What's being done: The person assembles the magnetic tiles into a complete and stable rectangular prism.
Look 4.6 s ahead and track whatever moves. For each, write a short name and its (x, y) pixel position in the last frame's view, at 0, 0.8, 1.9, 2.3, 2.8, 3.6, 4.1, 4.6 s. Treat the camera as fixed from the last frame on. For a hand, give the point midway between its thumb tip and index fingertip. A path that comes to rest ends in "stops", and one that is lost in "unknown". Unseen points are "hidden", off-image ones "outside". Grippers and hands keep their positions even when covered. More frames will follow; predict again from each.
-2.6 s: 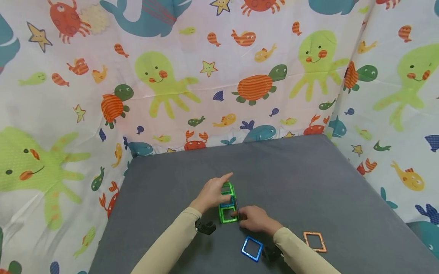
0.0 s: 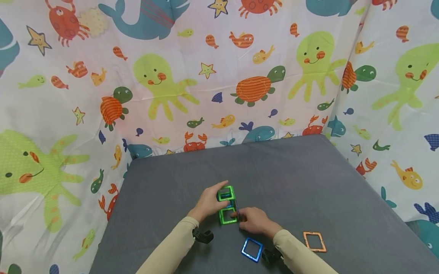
green square magnetic tile: (226, 193) (222, 196) (216, 205) stops
left hand: (230, 189) (218, 190) (214, 207) stops
right hand: (238, 220) (244, 211) (244, 201) (236, 210) (228, 213) (229, 195) (222, 198) (237, 191)

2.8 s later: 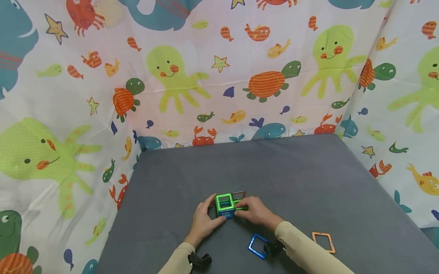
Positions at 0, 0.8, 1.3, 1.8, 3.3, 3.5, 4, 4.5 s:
orange square magnetic tile: (324, 242) (324, 242) (324, 242) hidden (295, 229) (276, 217) (255, 206) (252, 203)
right hand: (236, 210) (238, 192) (230, 195) (246, 188) (292, 225) (276, 213) (259, 202) (255, 200)

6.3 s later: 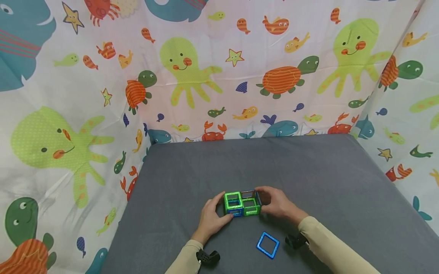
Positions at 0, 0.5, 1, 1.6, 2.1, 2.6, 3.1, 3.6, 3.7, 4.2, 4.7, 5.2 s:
right hand: (259, 198) (258, 198) (257, 199) (258, 199) (258, 200) (258, 200) (259, 192) (257, 194) (256, 196) (253, 210) (251, 210) (247, 202)

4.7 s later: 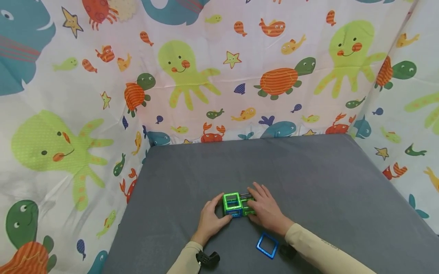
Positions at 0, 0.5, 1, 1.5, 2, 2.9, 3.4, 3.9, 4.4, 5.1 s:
blue square magnetic tile: (268, 245) (268, 245) (268, 245) (267, 244) (267, 242) (268, 212) (256, 199) (250, 199) stops
right hand: (250, 210) (246, 202) (251, 202) (267, 241) (266, 245) (268, 213) (257, 202) (252, 202) (250, 197) (249, 196)

